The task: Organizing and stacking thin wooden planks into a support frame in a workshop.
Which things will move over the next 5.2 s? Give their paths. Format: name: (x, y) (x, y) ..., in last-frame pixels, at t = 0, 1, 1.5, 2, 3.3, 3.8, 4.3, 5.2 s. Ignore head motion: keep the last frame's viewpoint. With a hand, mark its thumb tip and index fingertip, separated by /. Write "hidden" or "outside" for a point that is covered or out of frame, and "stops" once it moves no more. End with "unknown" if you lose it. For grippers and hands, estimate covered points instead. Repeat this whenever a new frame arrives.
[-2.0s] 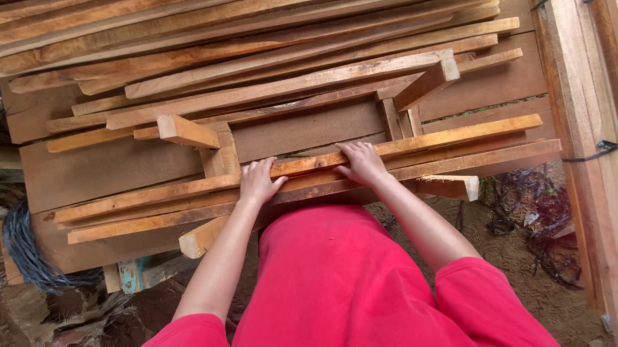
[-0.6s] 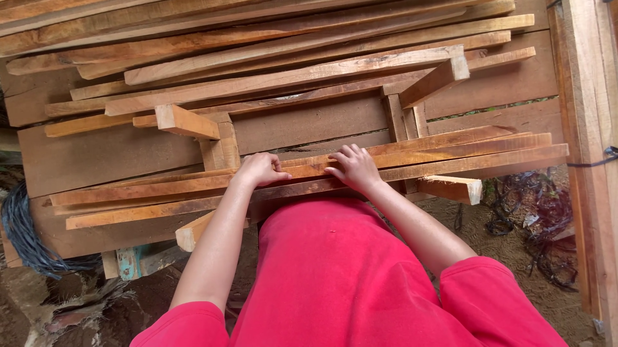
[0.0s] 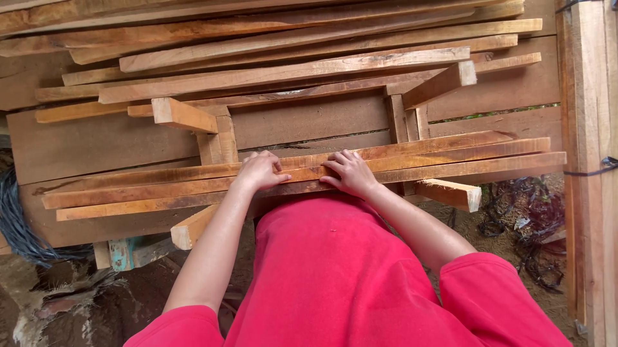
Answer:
tan rough-sawn wooden plank: outside outside outside outside (284, 59) (283, 61) (288, 57) (302, 99)
left hand: (288, 177)/(279, 172) (301, 181)/(283, 155) (296, 159)/(286, 164) (251, 25)/outside (262, 84)/(246, 64) (270, 81)/(252, 70) (264, 77)/(255, 59) (275, 112)/(256, 121)
right hand: (322, 177)/(325, 163) (321, 176)/(324, 161) (320, 159)/(327, 156) (327, 26)/outside (336, 73)/(343, 41) (328, 72)/(340, 56) (338, 70)/(342, 49) (332, 104)/(355, 91)

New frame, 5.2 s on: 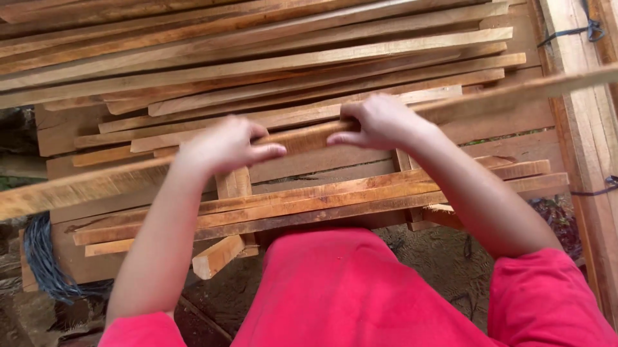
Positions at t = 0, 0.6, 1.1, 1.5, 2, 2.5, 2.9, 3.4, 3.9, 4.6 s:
tan rough-sawn wooden plank: (304, 140) (300, 151) (299, 162) (305, 165) (311, 182) (309, 193) stops
left hand: (279, 151)/(262, 158) (276, 165)/(275, 162) (284, 172)/(285, 163) (287, 166)/(277, 171) (291, 186)/(277, 185) (289, 193)/(277, 192) (291, 189)/(277, 194) stops
right hand: (331, 140)/(351, 127) (329, 160)/(345, 152) (326, 163)/(328, 154) (317, 164)/(329, 162) (320, 183)/(331, 176) (324, 197)/(334, 183) (323, 196)/(331, 183) stops

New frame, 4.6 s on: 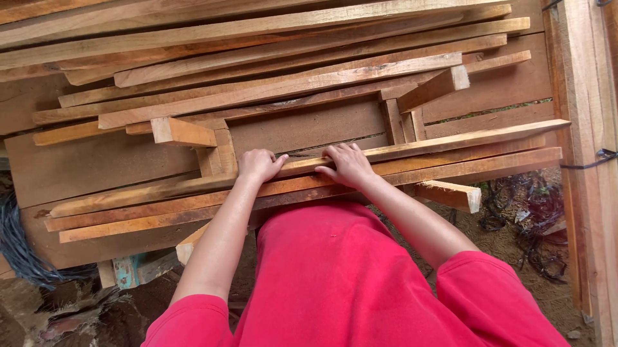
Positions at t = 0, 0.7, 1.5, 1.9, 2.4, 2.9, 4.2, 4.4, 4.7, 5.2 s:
long pale yellow plank: (259, 26) (259, 26) (259, 26) (259, 26) (259, 26) (259, 26) (289, 3) (290, 17) (301, 11) (314, 126)
left hand: (285, 159)/(274, 168) (286, 158)/(274, 169) (283, 163)/(273, 171) (282, 163)/(275, 171) (284, 169)/(279, 177) (284, 165)/(278, 174) (225, 34)/(214, 15) (238, 44)/(227, 27) (238, 33)/(223, 13) (236, 148)/(236, 134)
right hand: (320, 169)/(326, 156) (318, 170)/(321, 157) (312, 177)/(315, 165) (310, 177)/(312, 163) (315, 176)/(338, 176) (315, 171)/(337, 168) (329, 8)/outside (337, 19)/(345, 5) (336, 25)/(361, 16) (377, 132)/(387, 127)

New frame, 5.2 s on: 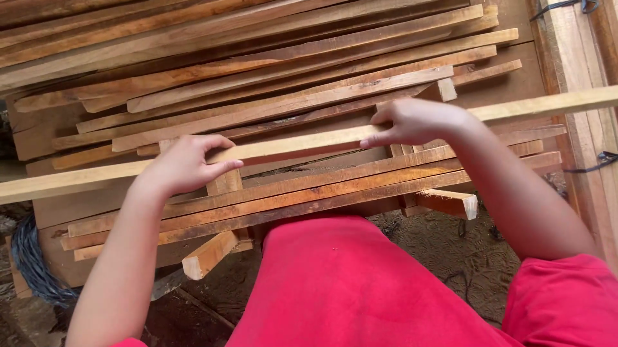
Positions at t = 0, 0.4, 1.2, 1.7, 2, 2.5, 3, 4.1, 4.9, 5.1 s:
long pale yellow plank: (304, 145) (302, 147) (297, 172) (296, 175) (297, 177) (300, 197) (301, 197) (305, 206) stops
left hand: (231, 167)/(232, 153) (263, 163)/(260, 154) (279, 175)/(270, 178) (280, 184)/(270, 175) (280, 189)/(273, 175) (287, 207)/(283, 203) (287, 207)/(285, 191) (285, 219)/(284, 203) (288, 220)/(287, 204) (292, 218)/(287, 207)
right hand: (367, 148)/(378, 142) (348, 146)/(352, 132) (307, 173)/(327, 167) (320, 174)/(325, 161) (321, 180)/(326, 163) (327, 198)/(325, 183) (332, 198)/(327, 182) (333, 210)/(330, 195) (332, 211)/(333, 195) (327, 214)/(333, 198)

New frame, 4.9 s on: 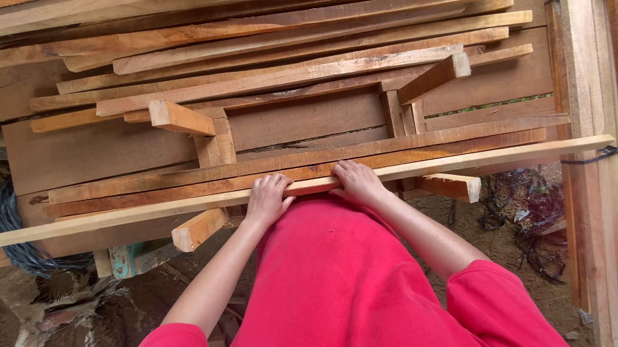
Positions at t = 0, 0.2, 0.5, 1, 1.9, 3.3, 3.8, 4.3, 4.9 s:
left hand: (290, 200)/(289, 183) (294, 197)/(289, 186) (293, 195)/(293, 178) (286, 196)/(285, 180) (278, 198)/(279, 182) (288, 197)/(286, 181) (285, 160)/(276, 155) (282, 122)/(277, 121) (257, 52)/(247, 40)
right hand: (335, 192)/(337, 175) (331, 194)/(337, 178) (331, 188)/(327, 172) (322, 189)/(324, 174) (317, 191)/(316, 172) (321, 190)/(318, 175) (319, 158)/(329, 147) (319, 107)/(323, 96) (312, 40)/(315, 19)

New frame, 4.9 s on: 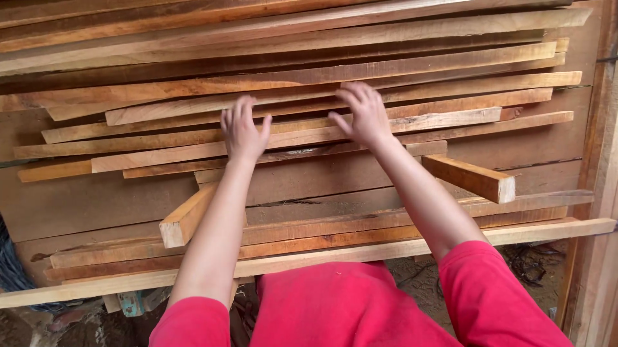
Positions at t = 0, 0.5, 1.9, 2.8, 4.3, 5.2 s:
long pale cream plank: (285, 23) (290, 16) (315, 138) (336, 204) (316, 221) (316, 246)
left hand: (268, 114)/(256, 101) (237, 54)/(224, 17) (288, 146)/(261, 134) (329, 224)/(306, 208) (294, 234)/(280, 217) (295, 253)/(286, 238)
right hand: (330, 114)/(335, 92) (326, 35)/outside (356, 147)/(372, 139) (366, 218)/(374, 198) (340, 227)/(356, 217) (342, 252)/(350, 238)

